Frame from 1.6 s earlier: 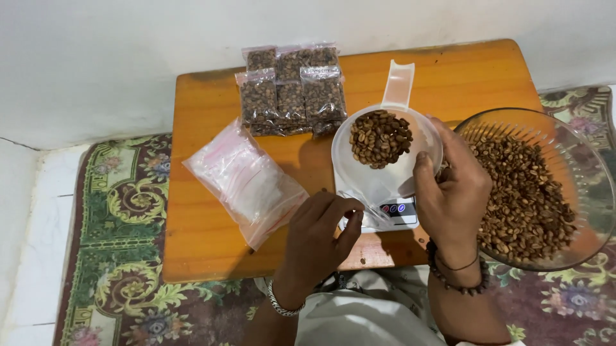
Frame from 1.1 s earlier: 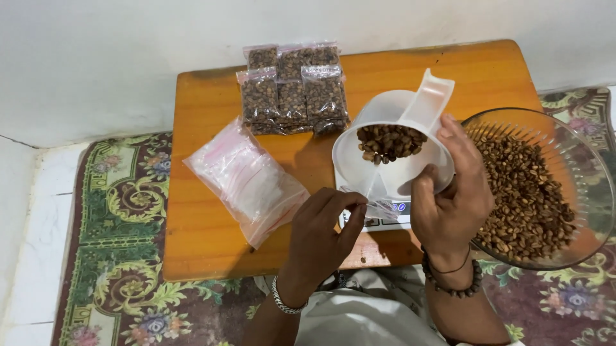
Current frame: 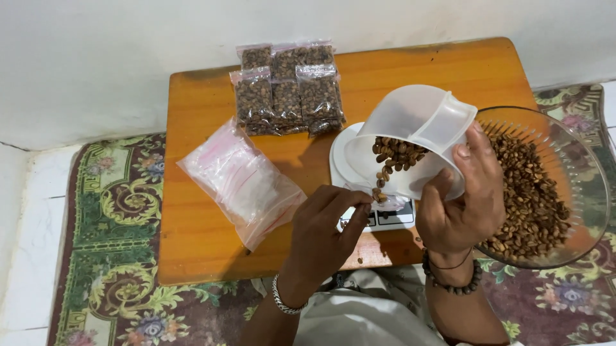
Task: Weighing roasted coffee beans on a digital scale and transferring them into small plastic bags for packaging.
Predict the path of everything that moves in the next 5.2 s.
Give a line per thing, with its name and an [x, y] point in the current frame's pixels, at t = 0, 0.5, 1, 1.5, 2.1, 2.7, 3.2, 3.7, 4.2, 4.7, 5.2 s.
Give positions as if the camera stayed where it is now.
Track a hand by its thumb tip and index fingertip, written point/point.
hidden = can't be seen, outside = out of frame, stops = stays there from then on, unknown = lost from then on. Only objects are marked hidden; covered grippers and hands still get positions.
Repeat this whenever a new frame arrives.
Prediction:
translucent plastic measuring cup: [406, 140] [405, 141] [416, 140] [421, 138] [414, 143] [417, 144] [417, 145] [417, 147] [419, 149] [420, 151] [420, 155]
right hand: [455, 167]/[461, 149] [452, 168]/[457, 155] [463, 168]/[468, 153] [464, 167]/[472, 152] [461, 171]/[466, 164] [465, 176]/[470, 169] [468, 179]/[470, 172] [469, 180]/[473, 175] [464, 178]/[470, 179] [465, 182]/[471, 183] [459, 191]/[468, 188]

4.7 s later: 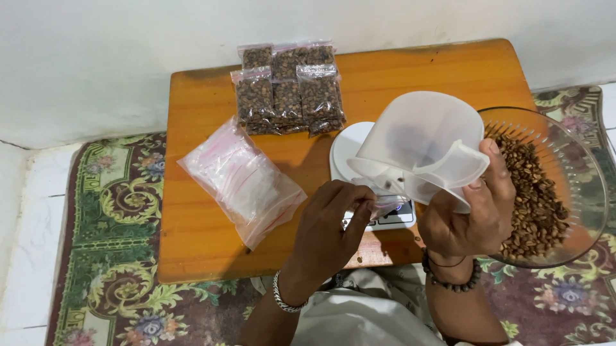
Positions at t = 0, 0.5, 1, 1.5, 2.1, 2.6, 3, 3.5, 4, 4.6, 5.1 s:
translucent plastic measuring cup: [420, 149] [420, 154] [414, 155] [414, 159] [412, 159] [415, 166] [452, 134] [377, 147] stops
small clear zip bag: [384, 205] [385, 205] [383, 208] [383, 209] [381, 210] [379, 212] [372, 197] [357, 192] [358, 192] [357, 193] [366, 200]
left hand: [368, 202]/[372, 199] [369, 203]/[371, 200] [368, 204]/[370, 199] [367, 205]/[370, 201] [368, 203]/[371, 198] [370, 204]/[369, 200] [363, 205]/[367, 198] [347, 201]/[348, 201] [349, 199]/[351, 199] [354, 199]/[356, 197] [366, 227]/[338, 166]
right hand: [465, 181]/[470, 180] [458, 189]/[467, 185] [451, 192]/[465, 188] [452, 199]/[460, 194] [436, 197]/[458, 190] [430, 223]/[454, 203] [476, 164]/[518, 143] [415, 153]/[426, 112] [403, 148]/[421, 121] [374, 198]/[368, 186] [410, 184]/[398, 182]

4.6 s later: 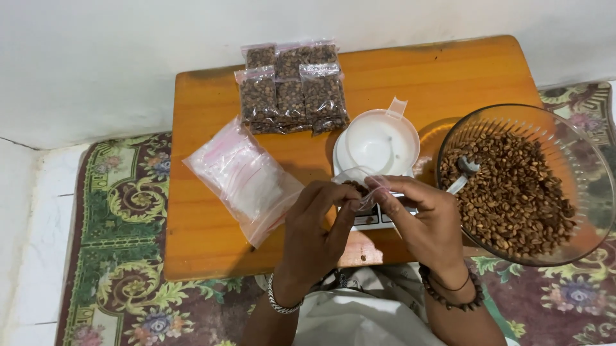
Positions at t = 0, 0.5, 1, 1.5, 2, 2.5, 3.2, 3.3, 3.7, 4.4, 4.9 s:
small clear zip bag: [360, 190] [369, 198] [373, 203] [372, 202] [372, 211] [368, 218] [366, 220] [366, 221] [367, 222] [370, 225] [363, 225]
left hand: [357, 197]/[358, 194] [369, 225]/[341, 164] [368, 213]/[360, 181] [367, 210]/[357, 182] [376, 219]/[369, 190] [374, 209]/[369, 201] [384, 217]/[379, 209] [384, 219]/[379, 209] [382, 218]/[376, 210] [371, 211]/[366, 207] [382, 226]/[375, 213]
right hand: [377, 195]/[371, 183] [413, 181]/[401, 180] [411, 179]/[394, 179] [413, 181]/[398, 185] [405, 193]/[393, 203] [403, 201]/[398, 197] [396, 210]/[393, 207] [396, 211]/[393, 208] [396, 212]/[395, 208] [406, 209]/[404, 209] [392, 214]/[391, 213]

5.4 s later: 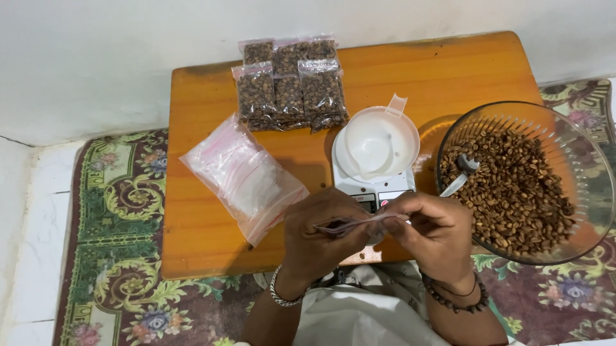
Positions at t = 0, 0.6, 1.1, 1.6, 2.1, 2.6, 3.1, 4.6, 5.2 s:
small clear zip bag: [362, 226] [366, 227] [363, 225] [363, 227] [365, 229] [381, 228] [378, 232] [379, 232] [369, 228]
left hand: [379, 224]/[371, 218] [375, 219]/[372, 213] [369, 215]/[363, 216] [379, 219]/[371, 212] [383, 221]/[375, 219] [376, 221]/[371, 214] [376, 221]/[375, 214] [369, 223]/[364, 223] [343, 217]/[347, 210]
right hand: [382, 218]/[383, 217] [382, 220]/[382, 218] [377, 218]/[377, 213] [390, 218]/[386, 214] [390, 219]/[387, 217] [420, 207]/[414, 208] [399, 224]/[394, 214] [365, 240]/[372, 220] [391, 222]/[389, 214]

